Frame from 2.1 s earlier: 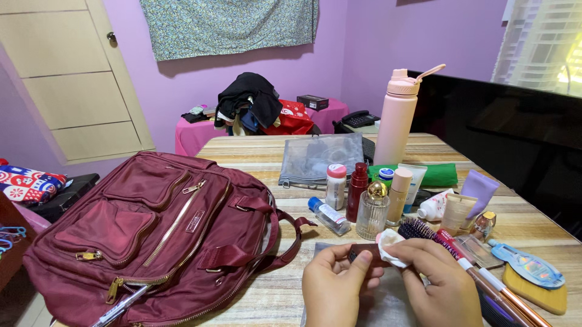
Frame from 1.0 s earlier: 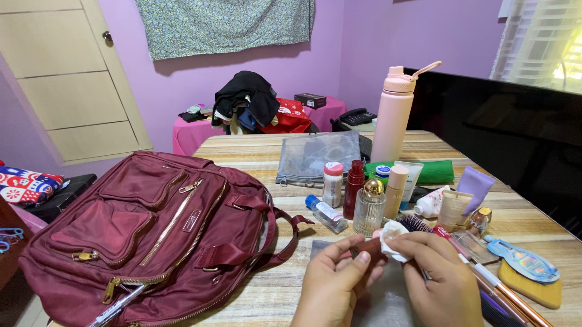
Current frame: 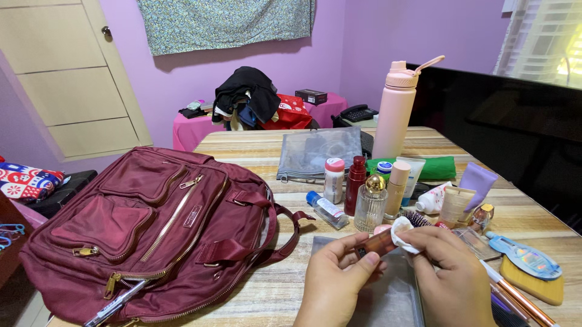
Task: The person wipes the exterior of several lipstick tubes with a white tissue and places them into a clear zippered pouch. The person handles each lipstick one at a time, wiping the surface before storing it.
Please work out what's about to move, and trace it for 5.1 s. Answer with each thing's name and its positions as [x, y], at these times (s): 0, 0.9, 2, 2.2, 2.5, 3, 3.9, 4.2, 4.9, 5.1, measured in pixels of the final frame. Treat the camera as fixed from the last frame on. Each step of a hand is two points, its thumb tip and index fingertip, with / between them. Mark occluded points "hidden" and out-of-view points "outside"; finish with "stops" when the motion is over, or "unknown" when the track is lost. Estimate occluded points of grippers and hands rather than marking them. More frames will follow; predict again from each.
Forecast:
rectangular red-brown lipstick: [378, 244] [368, 247] [370, 249] [375, 249] [370, 249] [369, 248] [378, 239] [364, 253] [377, 238] [378, 241]
white tissue: [403, 234] [387, 241] [390, 240] [400, 237] [389, 240] [379, 247] [372, 253] [376, 248] [389, 240] [390, 238]
left hand: [373, 256]/[369, 238] [373, 254]/[368, 238] [351, 237]/[363, 252] [352, 238]/[363, 256] [352, 238]/[362, 254] [352, 238]/[359, 254] [351, 240]/[360, 255] [354, 237]/[362, 255] [366, 254]/[375, 262] [367, 255]/[378, 263]
right hand: [415, 252]/[404, 236] [402, 263]/[388, 242] [404, 263]/[390, 243] [414, 257]/[400, 239] [403, 262]/[389, 244] [401, 270]/[380, 251] [392, 276]/[372, 259] [396, 273]/[377, 254] [407, 262]/[390, 241] [407, 260]/[391, 241]

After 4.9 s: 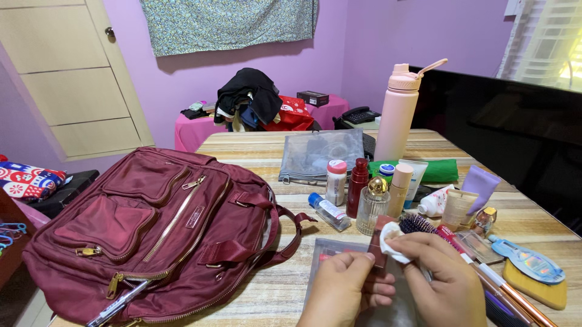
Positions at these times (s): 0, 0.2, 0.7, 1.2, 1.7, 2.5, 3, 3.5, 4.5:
rectangular red-brown lipstick: [379, 240] [381, 243] [378, 242] [390, 251] [351, 244] [358, 245] [349, 243] [362, 248] [385, 251]
white tissue: [392, 242] [392, 240] [393, 245] [414, 234] [388, 244] [397, 243] [390, 249] [402, 245] [476, 258]
left hand: [368, 256]/[377, 264] [369, 257]/[380, 265] [361, 251]/[373, 261] [374, 263]/[383, 272] [366, 246]/[360, 237] [364, 248]/[365, 242] [356, 245]/[360, 241] [368, 249]/[371, 238] [392, 258]/[380, 243]
right hand: [409, 264]/[392, 243] [409, 262]/[394, 243] [406, 264]/[395, 250] [422, 252]/[416, 239] [405, 264]/[394, 250] [409, 257]/[403, 243] [401, 262]/[393, 247] [410, 255]/[405, 241] [476, 250]/[470, 233]

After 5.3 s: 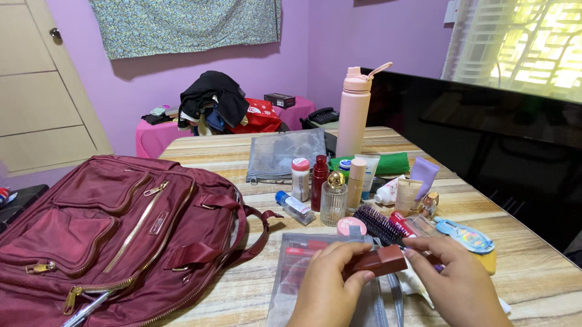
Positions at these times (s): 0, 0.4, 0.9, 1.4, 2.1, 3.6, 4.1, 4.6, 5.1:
rectangular red-brown lipstick: [376, 263] [387, 269] [425, 290] [427, 295] [428, 294] [369, 318] [345, 307] [324, 304] [319, 305]
clear gray zippered pouch with lipsticks: [300, 277] [300, 277] [340, 302] [332, 309] [334, 308] [335, 306] stops
left hand: [368, 279]/[365, 248] [376, 285]/[373, 247] [331, 299]/[330, 273] [311, 297]/[321, 279] [315, 296]/[319, 277] [308, 294]/[306, 275] [310, 297]/[306, 275] [315, 304]/[306, 275] [314, 317]/[309, 276]
right hand: [409, 252]/[409, 245] [390, 276]/[390, 257] [420, 298]/[431, 285] [427, 307]/[433, 287] [434, 312]/[443, 294] [389, 326]/[387, 306] [396, 296]/[388, 289] [382, 295]/[373, 289] [368, 296]/[363, 284]

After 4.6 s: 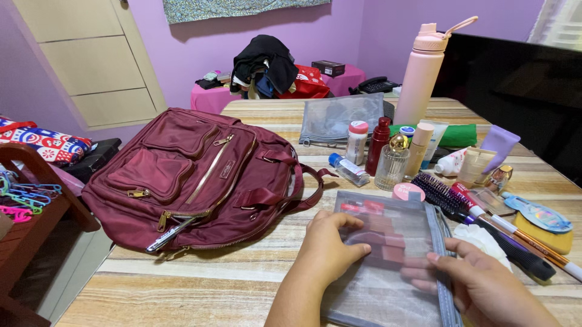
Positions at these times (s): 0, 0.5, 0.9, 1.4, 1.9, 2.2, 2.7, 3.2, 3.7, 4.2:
clear gray zippered pouch with lipsticks: [387, 259] [385, 258] [385, 257] [383, 257] [382, 256] [383, 256] [387, 258] [416, 225] stops
left hand: [368, 252]/[359, 226] [367, 262]/[363, 227] [365, 261]/[363, 227] [352, 256]/[355, 217] [351, 255]/[355, 218] [365, 250]/[359, 215] [368, 255]/[367, 216] [496, 215]/[450, 156] [530, 210]/[498, 162] [528, 220]/[498, 176]
right hand: [435, 253]/[424, 249] [421, 251]/[415, 241] [435, 247]/[435, 242] [434, 245]/[423, 246] [440, 241]/[426, 242] [418, 252]/[436, 217] [407, 270]/[416, 230] [527, 210]/[544, 183] [523, 220]/[540, 187] [512, 221]/[518, 197]

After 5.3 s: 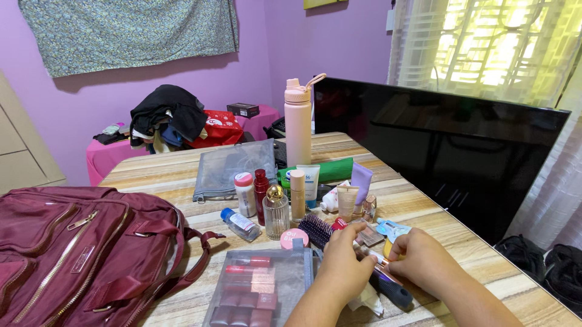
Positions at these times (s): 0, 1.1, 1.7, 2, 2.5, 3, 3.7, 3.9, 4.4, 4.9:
white tissue: [366, 300] [366, 300] [366, 300] [366, 300] [345, 290] [296, 227] [286, 222] [274, 231] [289, 234] [280, 240]
slim brown lipstick tube: [372, 262] [374, 264] [350, 241] [317, 234] [305, 242] [289, 236] [279, 238] [272, 243] [280, 248] [272, 252]
left hand: [374, 261]/[363, 225] [370, 264]/[357, 229] [341, 243]/[342, 230] [306, 248]/[305, 241] [296, 260]/[295, 259] [287, 242]/[290, 242] [274, 247]/[278, 249] [273, 245]/[277, 246] [277, 253]/[283, 253] [272, 256]/[278, 254]
right hand: [391, 269]/[398, 263] [392, 278]/[399, 281] [361, 245]/[371, 242] [336, 244]/[339, 228] [348, 285]/[346, 282] [302, 228]/[301, 216] [294, 228]/[290, 219] [286, 240]/[278, 226] [298, 242]/[293, 228] [291, 248]/[284, 235]

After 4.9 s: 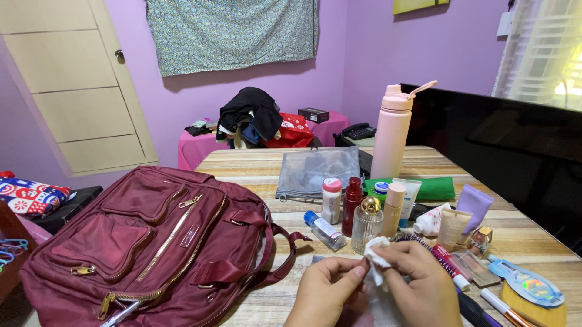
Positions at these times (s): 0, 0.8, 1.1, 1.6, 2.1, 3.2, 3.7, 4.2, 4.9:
white tissue: [376, 256] [386, 252] [389, 249] [390, 246] [368, 254] [413, 244] [415, 244] [385, 246] [390, 246]
slim brown lipstick tube: [363, 267] [367, 258] [363, 245] [364, 253] [361, 254] [356, 247] [360, 251] [360, 260] [367, 260]
left hand: [360, 271]/[364, 269] [362, 269]/[366, 265] [358, 267]/[352, 254] [362, 264]/[355, 253] [360, 269]/[354, 260] [340, 256]/[335, 246] [340, 256]/[332, 243] [361, 272]/[343, 253] [366, 275]/[345, 262]
right hand: [383, 267]/[375, 250] [393, 262]/[387, 242] [397, 258]/[391, 238] [398, 258]/[390, 240] [384, 277]/[367, 254] [434, 243]/[420, 228] [434, 242]/[420, 228] [396, 266]/[386, 247] [401, 262]/[392, 246]

